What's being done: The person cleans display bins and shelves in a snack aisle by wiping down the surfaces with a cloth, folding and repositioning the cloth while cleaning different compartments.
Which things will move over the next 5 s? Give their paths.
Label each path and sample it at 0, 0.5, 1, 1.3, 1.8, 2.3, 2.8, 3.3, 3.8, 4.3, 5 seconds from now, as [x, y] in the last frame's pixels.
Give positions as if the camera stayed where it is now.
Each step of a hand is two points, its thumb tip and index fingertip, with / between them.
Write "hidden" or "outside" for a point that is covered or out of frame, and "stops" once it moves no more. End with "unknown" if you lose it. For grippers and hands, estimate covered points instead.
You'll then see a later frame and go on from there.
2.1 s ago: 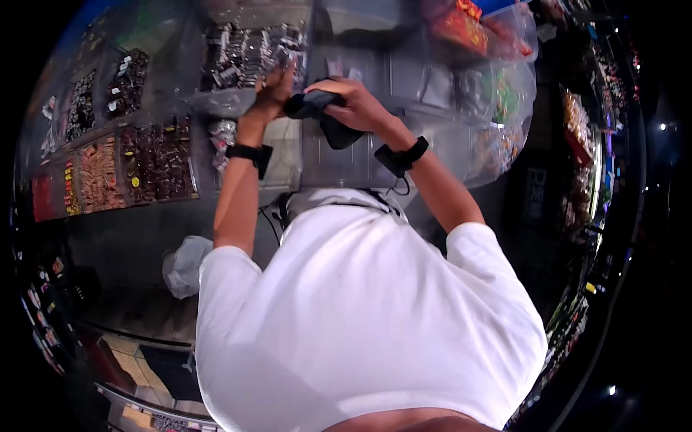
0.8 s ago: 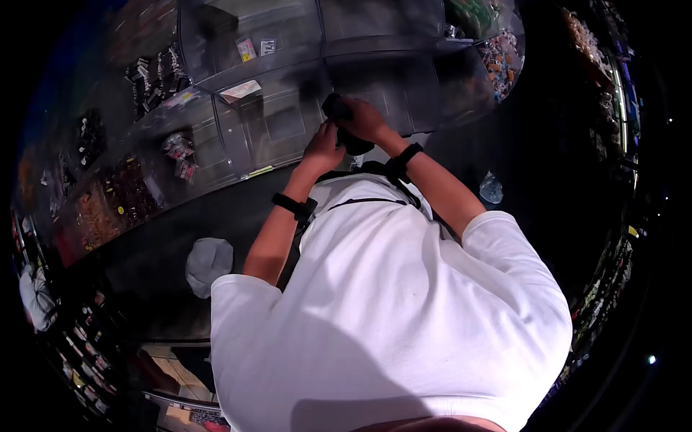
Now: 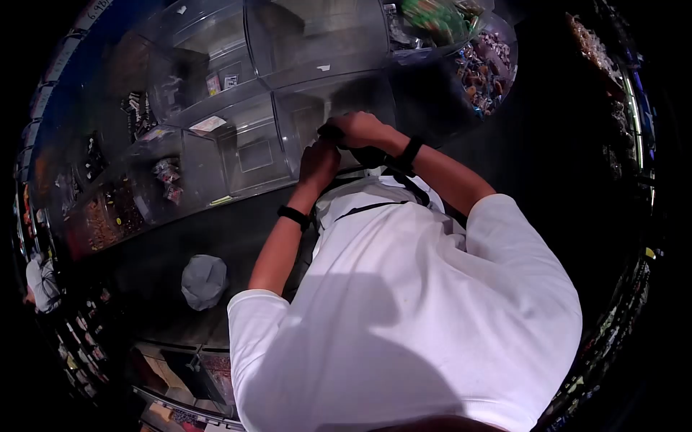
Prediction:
dark grey and blue cleaning cloth: [342, 139] [412, 120] [405, 107] [405, 112] [391, 92] [397, 99] [395, 98] [390, 98] [383, 121] [278, 162] [238, 199]
left hand: [334, 150]/[331, 140] [400, 133]/[400, 119] [394, 103]/[387, 77] [394, 105]/[387, 82] [405, 124]/[381, 102] [399, 125]/[386, 88] [388, 123]/[389, 91] [388, 112]/[377, 90] [383, 132]/[368, 122] [275, 183]/[268, 178] [248, 211]/[248, 197]
right hand: [338, 141]/[329, 127] [411, 118]/[406, 100] [390, 83]/[396, 71] [393, 88]/[398, 80] [391, 91]/[394, 80] [398, 105]/[394, 98] [400, 106]/[395, 95] [394, 101]/[388, 84] [388, 122]/[384, 111] [285, 165]/[273, 149] [219, 197]/[217, 171]

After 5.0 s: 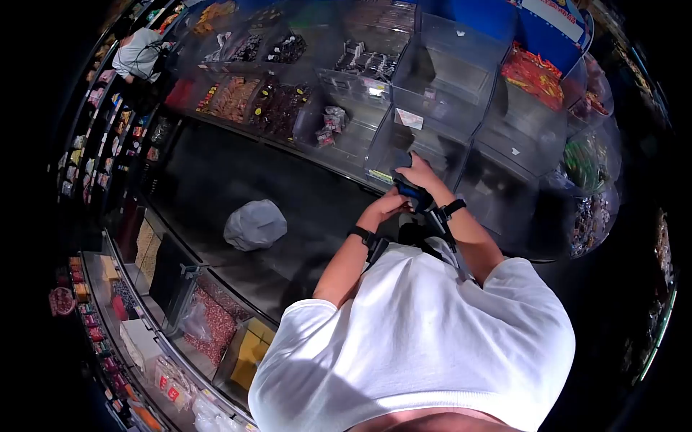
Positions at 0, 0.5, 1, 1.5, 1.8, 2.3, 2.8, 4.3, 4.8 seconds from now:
dark grey and blue cleaning cloth: [408, 184] [354, 156] [373, 118] [343, 117] [284, 118] [299, 106] [298, 72] [245, 57] [250, 38]
left hand: [410, 198]/[414, 189] [352, 169]/[340, 161] [377, 136]/[366, 125] [345, 138]/[342, 132] [281, 131]/[277, 127] [291, 114]/[291, 107] [292, 81]/[292, 73] [241, 62]/[246, 59] [238, 50]/[243, 42]
right hand: [398, 170]/[407, 154] [354, 157]/[363, 138] [372, 120]/[379, 106] [342, 122]/[352, 109] [290, 123]/[295, 111] [305, 110]/[309, 97] [300, 79]/[305, 68] [246, 63]/[249, 49] [255, 45]/[259, 36]

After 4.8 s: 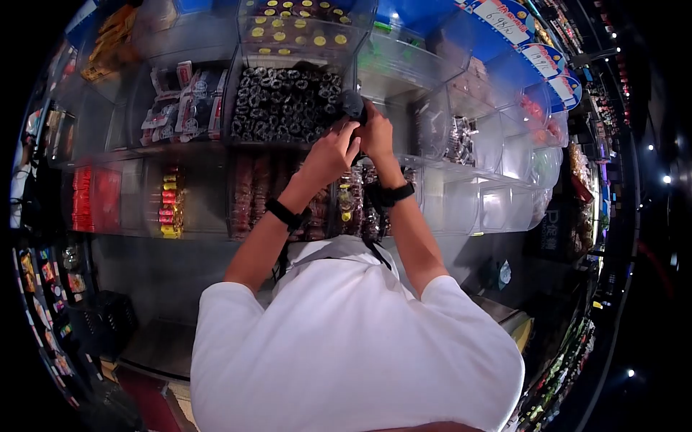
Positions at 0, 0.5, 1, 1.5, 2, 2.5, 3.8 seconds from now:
dark grey and blue cleaning cloth: [353, 108] [353, 71] [353, 73] [352, 108] [448, 154] [445, 124] [412, 181]
left hand: [357, 143]/[356, 123] [370, 113]/[354, 69] [360, 114]/[361, 77] [356, 140]/[365, 116] [442, 176]/[453, 164] [453, 157]/[450, 131] [394, 204]/[407, 188]
right hand: [355, 121]/[361, 101] [352, 72]/[371, 55] [351, 78]/[372, 67] [356, 112]/[365, 95] [460, 157]/[465, 150] [446, 126]/[454, 119] [406, 186]/[419, 177]

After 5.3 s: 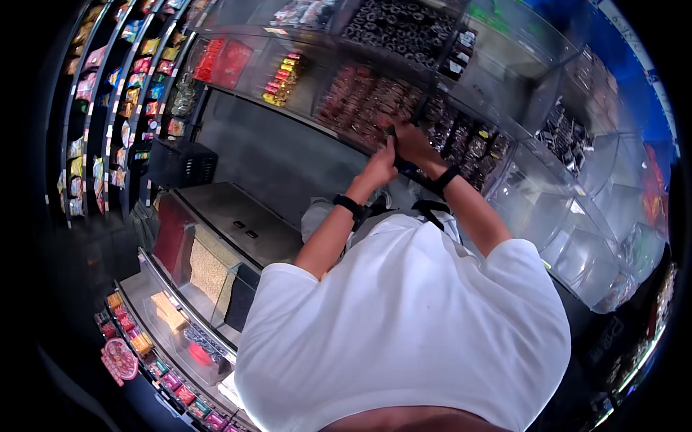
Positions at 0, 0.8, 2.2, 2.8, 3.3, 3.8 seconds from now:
dark grey and blue cleaning cloth: [398, 151] [320, 141] [273, 101] [269, 67] [315, 75] [314, 71]
left hand: [392, 167]/[389, 134] [321, 163]/[317, 133] [266, 100]/[273, 100] [256, 75]/[270, 63] [270, 45]/[262, 32] [273, 52]/[271, 41]
right hand: [392, 136]/[396, 121] [316, 143]/[317, 124] [269, 97]/[279, 94] [269, 65]/[284, 58] [304, 73]/[316, 60] [302, 77]/[306, 64]

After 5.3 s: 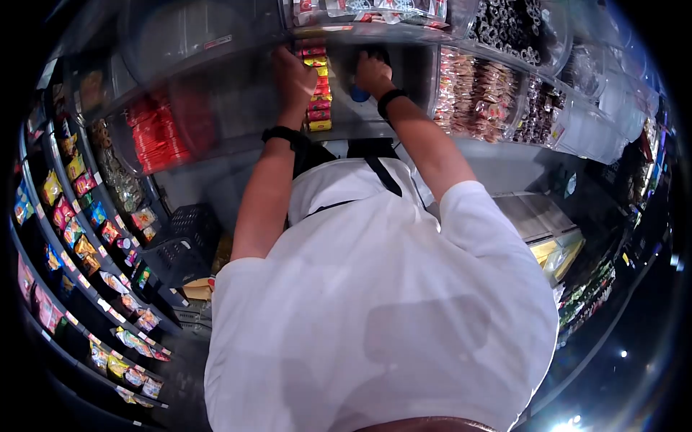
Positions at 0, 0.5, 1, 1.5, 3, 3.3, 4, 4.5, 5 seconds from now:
dark grey and blue cleaning cloth: [368, 73] [373, 100] [383, 100] [365, 77] [376, 96] [381, 108] [375, 108] [418, 176] [404, 183]
left hand: [304, 67]/[289, 49] [307, 65]/[291, 48] [307, 64]/[289, 45] [314, 54]/[311, 48] [298, 59]/[288, 47] [298, 56]/[290, 51] [305, 61]/[283, 43] [310, 62]/[291, 45] [312, 116]/[307, 98]
right hand: [360, 71]/[365, 58] [370, 81]/[372, 72] [379, 86]/[369, 82] [361, 96]/[352, 77] [388, 97]/[381, 94] [383, 109]/[378, 105] [389, 114]/[385, 109] [426, 182]/[416, 166] [414, 188]/[434, 180]

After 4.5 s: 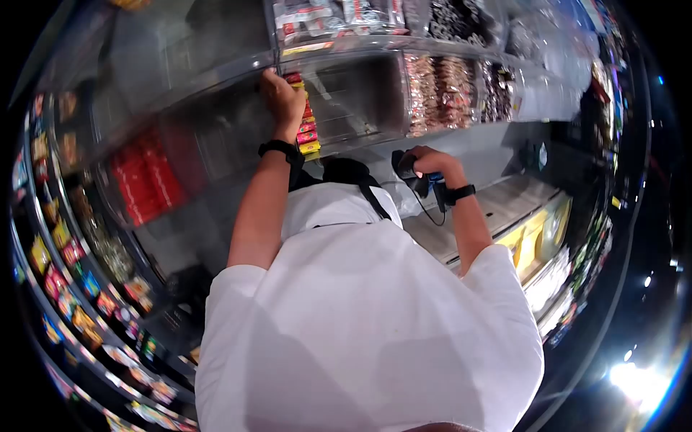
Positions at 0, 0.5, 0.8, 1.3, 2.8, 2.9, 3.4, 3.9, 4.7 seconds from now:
dark grey and blue cleaning cloth: [411, 171] [400, 182] [383, 201] [316, 212] [218, 193] [220, 191] [236, 185] [229, 150] [240, 167]
left hand: [294, 84]/[276, 70] [309, 128]/[304, 109] [352, 210]/[358, 177] [297, 217]/[296, 185] [202, 217]/[196, 204] [206, 220]/[204, 206] [225, 207]/[224, 181] [219, 132]/[201, 113] [249, 161]/[239, 159]
right hand: [420, 173]/[407, 163] [411, 183]/[426, 171] [382, 192]/[394, 183] [319, 207]/[327, 200] [243, 188]/[248, 156] [248, 202]/[238, 174] [244, 188]/[247, 169] [239, 124]/[241, 101] [246, 170]/[256, 168]

